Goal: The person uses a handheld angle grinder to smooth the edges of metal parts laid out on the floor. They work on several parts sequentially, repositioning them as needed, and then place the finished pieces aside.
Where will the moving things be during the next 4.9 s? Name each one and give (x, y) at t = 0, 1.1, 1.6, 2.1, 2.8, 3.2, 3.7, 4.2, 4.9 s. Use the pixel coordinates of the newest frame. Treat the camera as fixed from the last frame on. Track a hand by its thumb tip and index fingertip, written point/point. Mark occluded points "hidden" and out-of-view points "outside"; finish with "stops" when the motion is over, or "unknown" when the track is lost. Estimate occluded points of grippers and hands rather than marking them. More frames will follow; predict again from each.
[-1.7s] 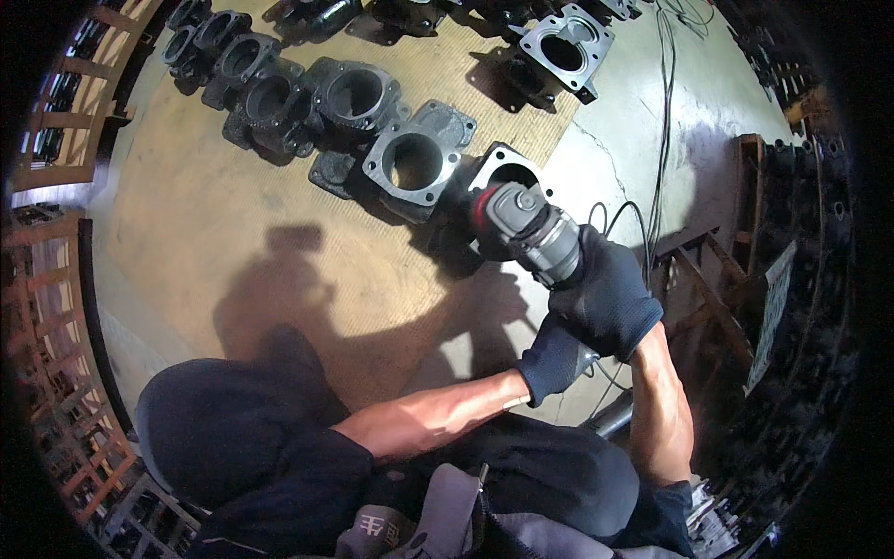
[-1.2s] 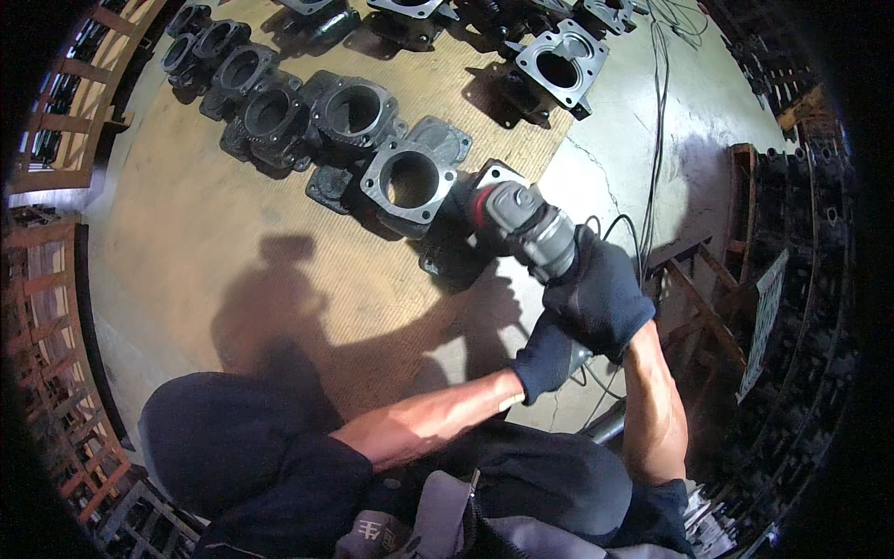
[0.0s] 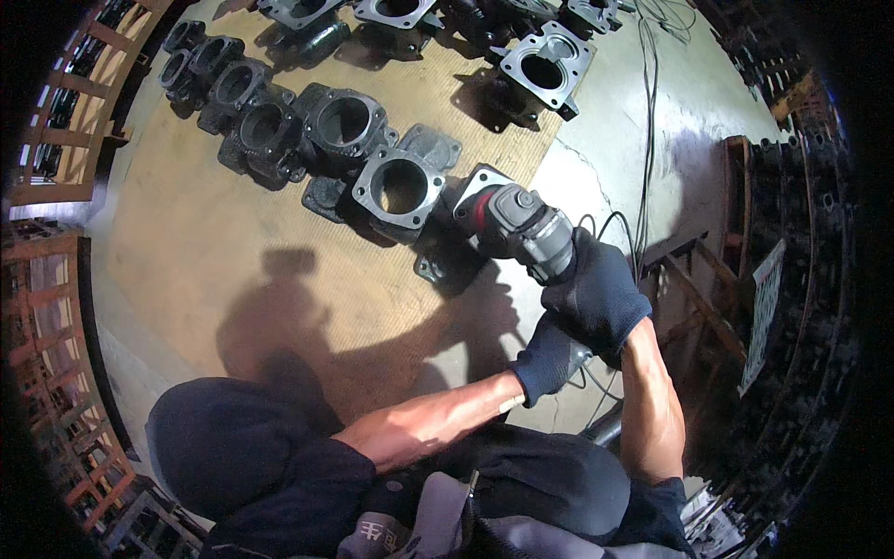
gray angle grinder with red attachment: (546, 246) (567, 262) (589, 255) (553, 299) (580, 292) (590, 277) (596, 283) (543, 236) (528, 213)
left hand: (583, 303)/(602, 292) (590, 332)/(599, 317) (607, 348)/(615, 330) (584, 381)/(589, 358) (604, 371)/(612, 348) (613, 364)/(621, 346) (614, 370)/(625, 355) (573, 300)/(591, 291) (560, 271)/(578, 260)
right hand: (550, 294)/(563, 253) (564, 302)/(568, 273) (578, 298)/(584, 271) (549, 338)/(561, 300) (571, 335)/(586, 295) (577, 320)/(591, 292) (585, 326)/(599, 291) (544, 283)/(560, 250) (536, 263)/(547, 232)

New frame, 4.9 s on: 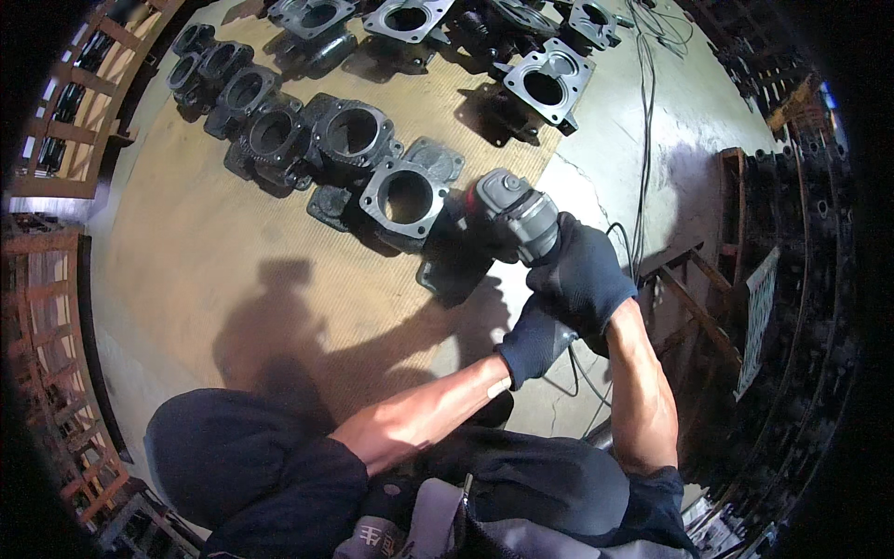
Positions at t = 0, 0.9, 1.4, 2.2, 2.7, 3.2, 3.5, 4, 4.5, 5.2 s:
gray angle grinder with red attachment: (532, 226) (513, 276) (557, 228) (681, 204) (618, 318) (564, 311) (546, 264) (529, 252) (465, 203) (450, 248)
left hand: (562, 283)/(580, 273) (547, 324)/(558, 318) (583, 283)/(602, 278) (501, 368)/(490, 316) (594, 439)/(595, 402) (581, 404)/(590, 391) (576, 349)/(587, 334) (569, 335)/(579, 313) (524, 262)/(550, 256) (510, 280)/(539, 276)
right hand: (539, 274)/(550, 244) (523, 323)/(536, 285) (564, 278)/(577, 247) (659, 262)/(659, 222) (611, 363)/(622, 321) (546, 351)/(570, 308) (534, 302)/(555, 270) (520, 294)/(541, 257) (467, 238)/(483, 203) (461, 285)/(473, 243)

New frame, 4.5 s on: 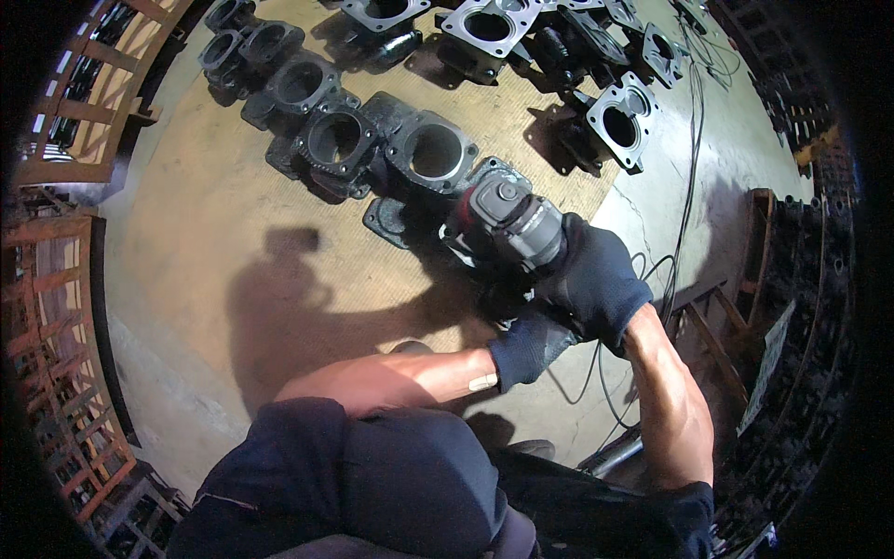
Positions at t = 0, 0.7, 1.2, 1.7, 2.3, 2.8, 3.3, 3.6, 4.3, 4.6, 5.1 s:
gray angle grinder with red attachment: (532, 233) (516, 280) (519, 275) (524, 248) (533, 291) (566, 290) (574, 297) (568, 297) (537, 225) (553, 251) (527, 285)
left hand: (575, 294)/(598, 290) (565, 314)/(591, 312) (555, 327)/(576, 322) (569, 315)/(590, 308) (581, 374)/(592, 356) (599, 377)/(609, 365) (597, 393)/(610, 373) (599, 381)/(610, 363) (588, 301)/(603, 291) (586, 314)/(611, 311) (587, 360)/(603, 346)
right hand: (545, 282)/(559, 245) (535, 328)/(547, 285) (531, 328)/(544, 283) (532, 302)/(550, 262) (546, 342)/(560, 300) (574, 335)/(585, 301) (571, 345)/(589, 311) (567, 343)/(584, 305) (548, 277)/(563, 240) (567, 306)/(576, 264) (542, 331)/(554, 291)

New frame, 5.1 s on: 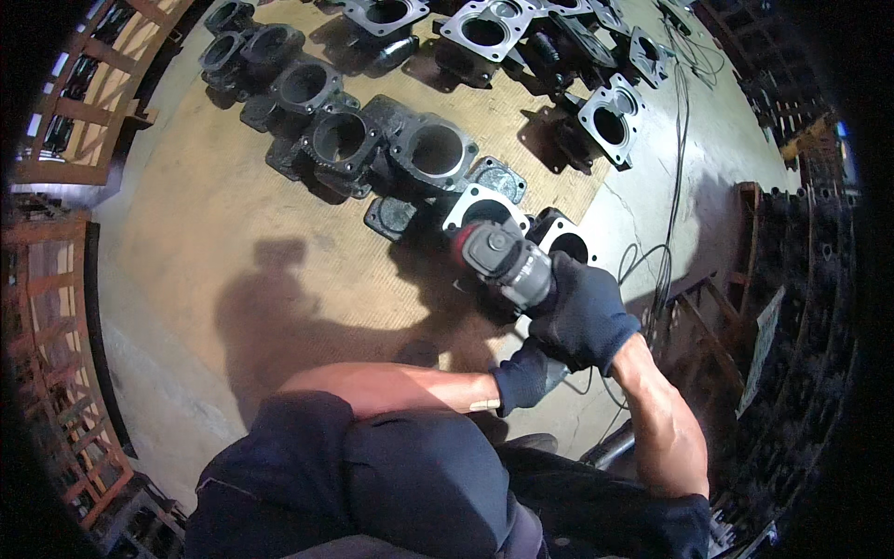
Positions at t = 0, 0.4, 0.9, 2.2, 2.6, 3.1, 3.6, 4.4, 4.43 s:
gray angle grinder with red attachment: (524, 277) (551, 241) (585, 190) (487, 131) (505, 136) (495, 167) (475, 176) (486, 148) (489, 143)
left hand: (585, 346)/(600, 333) (595, 319)/(606, 306) (632, 302)/(636, 275) (572, 228)/(579, 213) (585, 232)/(585, 230) (575, 255)/(576, 235) (551, 240)/(563, 229) (565, 238)/(578, 228) (565, 240)/(579, 230)
right hand: (541, 319)/(550, 280) (558, 286)/(570, 249) (576, 245)/(589, 210) (504, 174)/(511, 142) (510, 174)/(518, 148) (489, 204)/(497, 172) (487, 222)/(495, 181) (494, 187)/(495, 153) (494, 188)/(495, 154)

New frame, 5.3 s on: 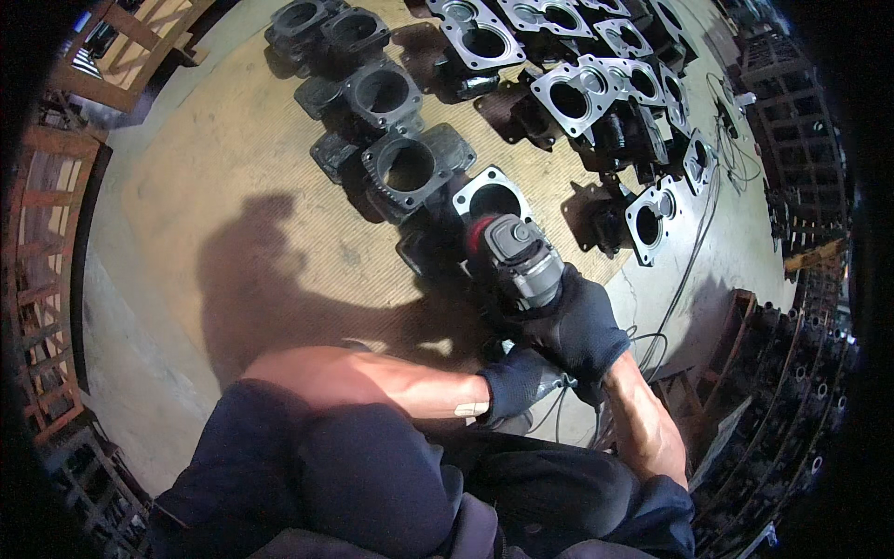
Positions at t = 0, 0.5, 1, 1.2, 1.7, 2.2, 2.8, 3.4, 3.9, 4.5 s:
gray angle grinder with red attachment: (535, 274) (546, 278) (531, 272) (563, 283) (551, 287) (571, 271) (574, 277) (581, 263) (560, 223) (570, 229)
left hand: (566, 373)/(574, 361) (582, 378)/(586, 356) (572, 366)/(583, 352) (584, 375)/(596, 359) (583, 380)/(593, 365) (589, 365)/(593, 356) (592, 368)/(598, 362) (595, 357)/(601, 350) (592, 320)/(595, 319) (593, 334)/(597, 320)
right hand: (523, 318)/(546, 281) (535, 321)/(557, 287) (532, 317)/(551, 285) (548, 321)/(569, 293) (541, 329)/(564, 296) (558, 308)/(575, 282) (559, 314)/(577, 288) (564, 297)/(578, 272) (556, 264)/(566, 236) (558, 269)/(571, 241)

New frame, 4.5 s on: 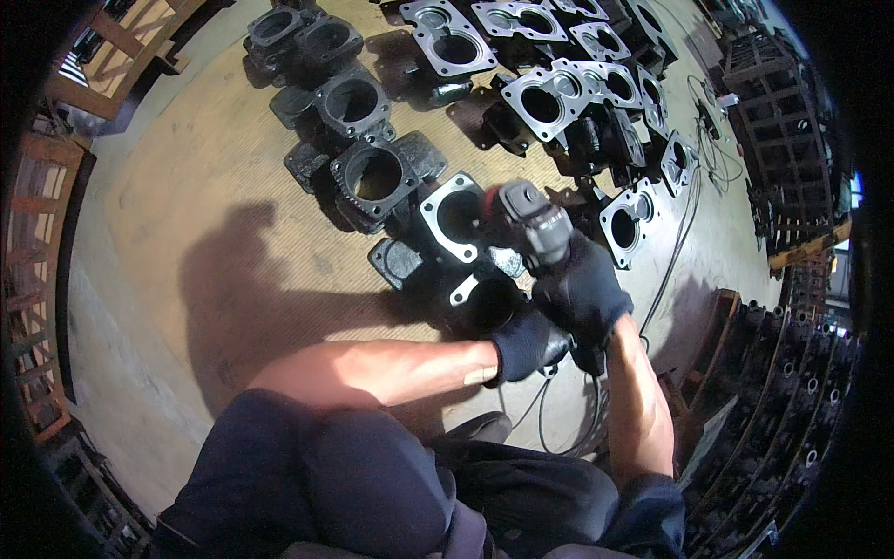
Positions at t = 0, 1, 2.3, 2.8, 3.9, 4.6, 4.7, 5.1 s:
gray angle grinder with red attachment: (545, 235) (506, 215) (470, 171) (443, 175) (434, 173) (442, 178) (434, 209) (415, 182)
left hand: (570, 340)/(575, 326) (565, 319)/(579, 319) (526, 286)/(528, 286) (514, 276)/(515, 287) (509, 290)/(513, 291) (515, 295)/(520, 296) (514, 311)/(520, 308) (500, 298)/(507, 290)
right hand: (531, 275)/(545, 247) (487, 271)/(508, 227) (440, 214)/(456, 191) (434, 220)/(445, 184) (424, 223)/(437, 186) (427, 228)/(440, 197) (432, 255)/(443, 213) (416, 235)/(429, 195)

